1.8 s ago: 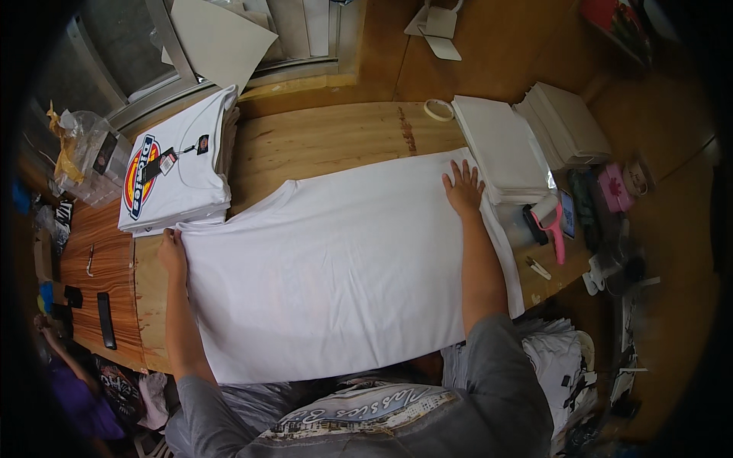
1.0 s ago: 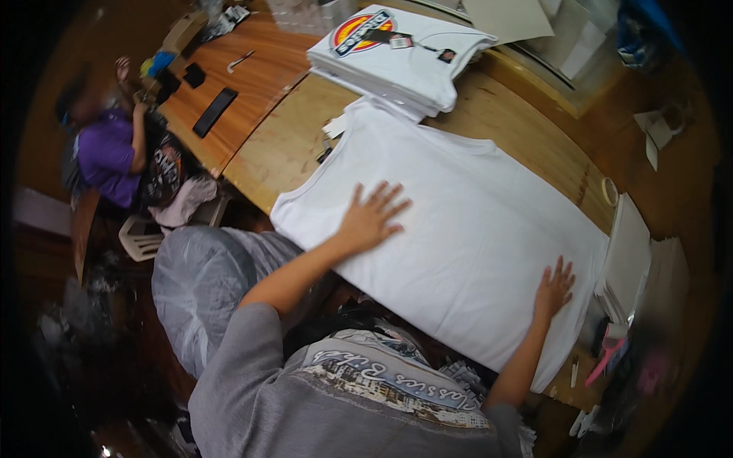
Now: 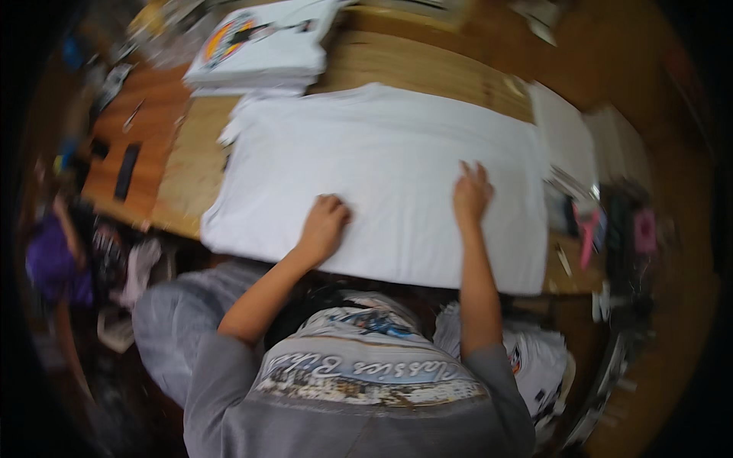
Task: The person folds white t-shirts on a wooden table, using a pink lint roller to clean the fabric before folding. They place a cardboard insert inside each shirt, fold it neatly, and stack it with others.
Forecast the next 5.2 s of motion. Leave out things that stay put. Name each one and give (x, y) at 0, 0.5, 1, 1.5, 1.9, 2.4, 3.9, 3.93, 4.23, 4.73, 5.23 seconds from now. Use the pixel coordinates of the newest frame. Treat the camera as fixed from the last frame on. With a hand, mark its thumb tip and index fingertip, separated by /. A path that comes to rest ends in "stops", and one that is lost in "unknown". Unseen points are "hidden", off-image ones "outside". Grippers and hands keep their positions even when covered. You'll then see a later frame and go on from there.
white sleeveless shirt: (384, 189) (392, 185) (400, 189) stops
smartphone with lit screen: (600, 226) (600, 226) (600, 226) (600, 226) (600, 226) (600, 226) (600, 226) (600, 226) (599, 224) (606, 208) (630, 148)
left hand: (343, 218)/(344, 216) (273, 249)/(263, 254) (319, 230)/(320, 220) (368, 211)/(369, 189) (363, 214)/(360, 195) (363, 214)/(363, 194) (356, 209)/(362, 181) (356, 209)/(362, 181) (363, 205)/(368, 178) (362, 213)/(368, 183) unknown
right hand: (461, 178)/(463, 163) (454, 188)/(456, 172) (555, 260)/(559, 247) (599, 200)/(608, 196) (607, 197)/(620, 201) (606, 203)/(612, 202) (539, 316)/(549, 321) (551, 316)/(562, 319) (583, 241)/(604, 237) (601, 220)/(611, 227) (621, 154)/(639, 157)

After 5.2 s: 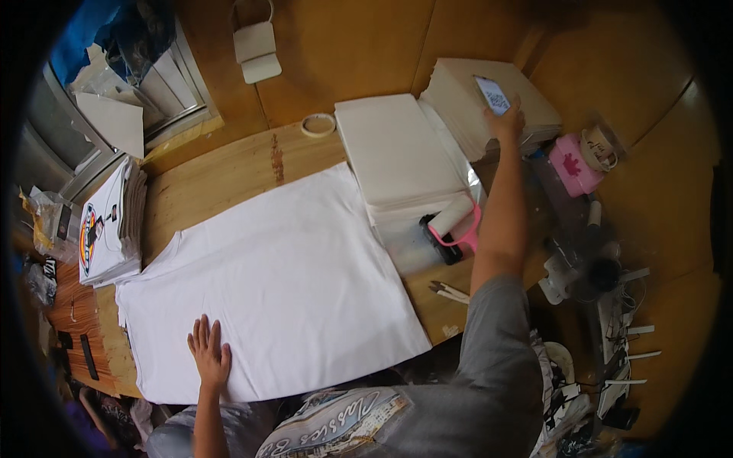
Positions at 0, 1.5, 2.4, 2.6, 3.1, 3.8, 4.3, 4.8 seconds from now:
stack of white sheets and clear plastic bags: (401, 166) (401, 166) (401, 166) (401, 166) (404, 170) (401, 174) (417, 220) (447, 275)
right hand: (485, 113)/(513, 98) (341, 214)/(334, 203) (350, 134)/(362, 133) (461, 159)/(472, 166) (450, 174)/(461, 179) (448, 180)/(440, 183) (473, 222)/(463, 220) (489, 304)/(483, 295)

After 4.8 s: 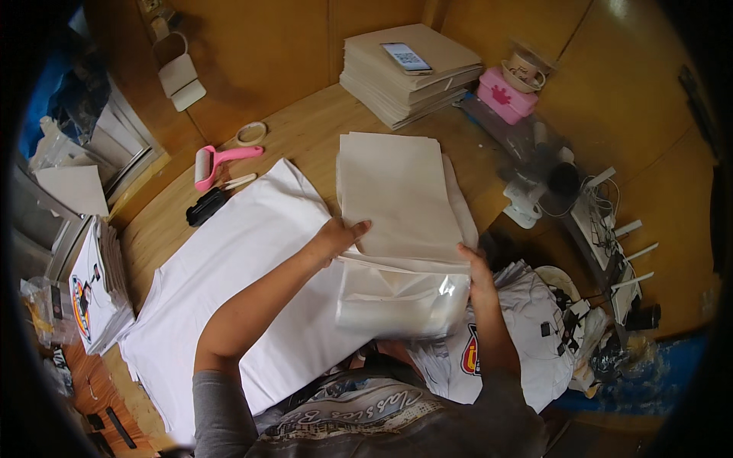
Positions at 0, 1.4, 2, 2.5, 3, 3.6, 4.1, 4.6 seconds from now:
stack of white sheets and clear plastic bags: (401, 223) (415, 179) (419, 173) (407, 181) (399, 194) (380, 203) (385, 194) (411, 176)
left hand: (374, 219)/(362, 230) (381, 166)/(358, 159) (353, 207)/(355, 217) (368, 222)/(360, 196) (339, 242)/(331, 219) (314, 260)/(310, 236) (306, 239)/(312, 204) (333, 197)/(347, 166)
right hand: (458, 244)/(451, 238) (431, 222)/(429, 219) (438, 202)/(433, 200) (433, 223)/(426, 221) (448, 205)/(440, 205) (446, 190)/(441, 191) (450, 205)/(452, 201) (467, 194)/(473, 189)

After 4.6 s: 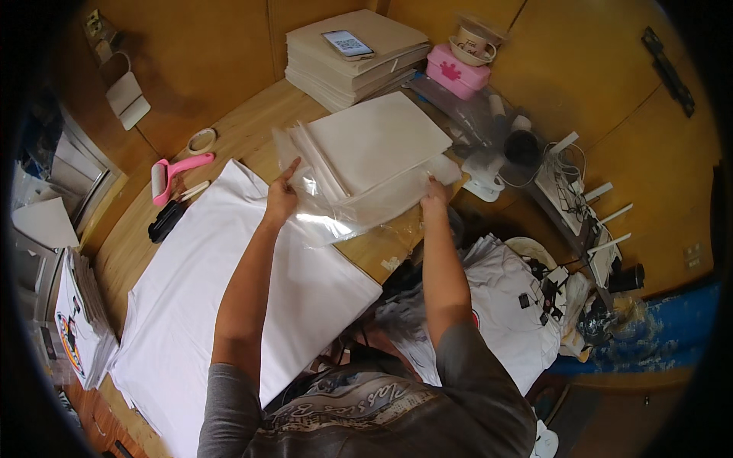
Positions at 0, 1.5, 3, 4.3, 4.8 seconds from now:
white sleeveless shirt: (235, 303) (235, 303) (235, 303) (203, 338) (193, 344)
stack of white sheets and clear plastic bags: (364, 163) (387, 149) stops
left hand: (288, 193)/(299, 160) (328, 188)/(335, 156) (310, 244)/(289, 205) (186, 432)/(171, 427) (146, 356)/(140, 345)
right hand: (427, 175)/(433, 170) (422, 184)/(434, 169) (381, 207)/(375, 191) (364, 227)/(364, 215) (213, 219)/(203, 206)

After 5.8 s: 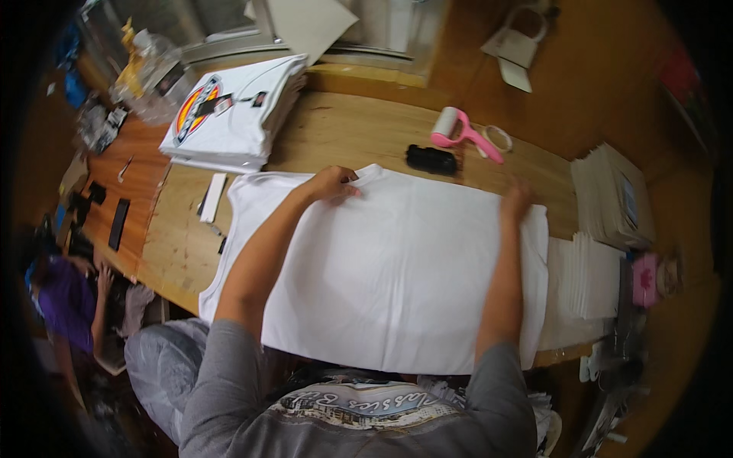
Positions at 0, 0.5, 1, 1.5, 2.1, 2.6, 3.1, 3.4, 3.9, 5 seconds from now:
white sleeveless shirt: (384, 266) (377, 265) (364, 277) (335, 264) (372, 282) (358, 277) stops
stack of folded white logo shirts: (233, 114) (233, 114) (233, 114) (233, 114) (233, 114) (228, 117) (243, 113) (242, 112) (234, 143) (208, 132)
left hand: (356, 195)/(356, 181) (296, 180)/(288, 172) (235, 207)/(234, 191) (105, 174)/(109, 163) (225, 169)/(225, 161) (233, 133)/(249, 140) (237, 144)/(256, 141) (262, 153)/(257, 147) (206, 194)/(211, 190) (173, 169)/(179, 157)
right hand: (513, 190)/(513, 178) (532, 217)/(541, 207) (539, 206)/(543, 209) (673, 240)/(670, 231) (610, 194)/(612, 195) (434, 236)/(443, 217) unknown

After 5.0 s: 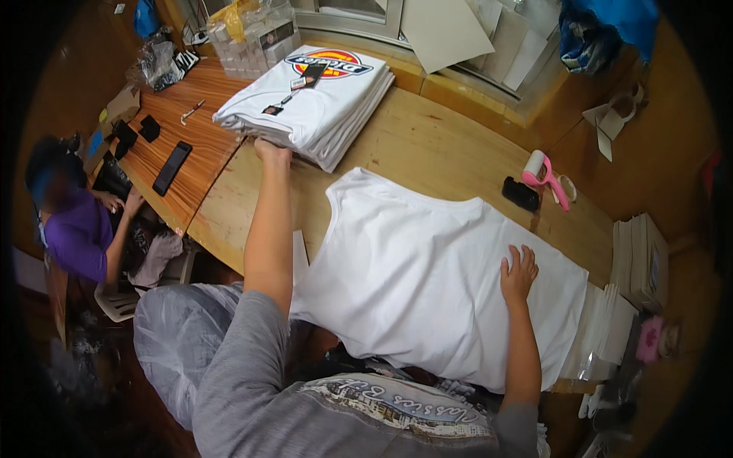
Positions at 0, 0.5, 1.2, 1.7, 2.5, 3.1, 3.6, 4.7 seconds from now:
white sleeveless shirt: (435, 281) (441, 279) (444, 283) (454, 286) (443, 285) (434, 271) stops
black tape dispenser: (521, 194) (521, 194) (521, 194) (521, 194) (521, 194) (521, 194) (526, 192) (613, 267)
left hand: (259, 130)/(266, 119) (360, 158)/(366, 148) (460, 182)/(452, 173) (384, 165)/(395, 150) (266, 263)/(248, 257) (361, 208)/(360, 184) (359, 189)/(358, 169) (401, 186)/(397, 166)
right hand: (504, 261)/(513, 248) (552, 291)/(565, 281) (580, 248)/(579, 249) (563, 332)/(561, 336) (529, 401)/(553, 383) (548, 296)/(560, 287) (516, 201)/(520, 191) (544, 252)/(552, 240)

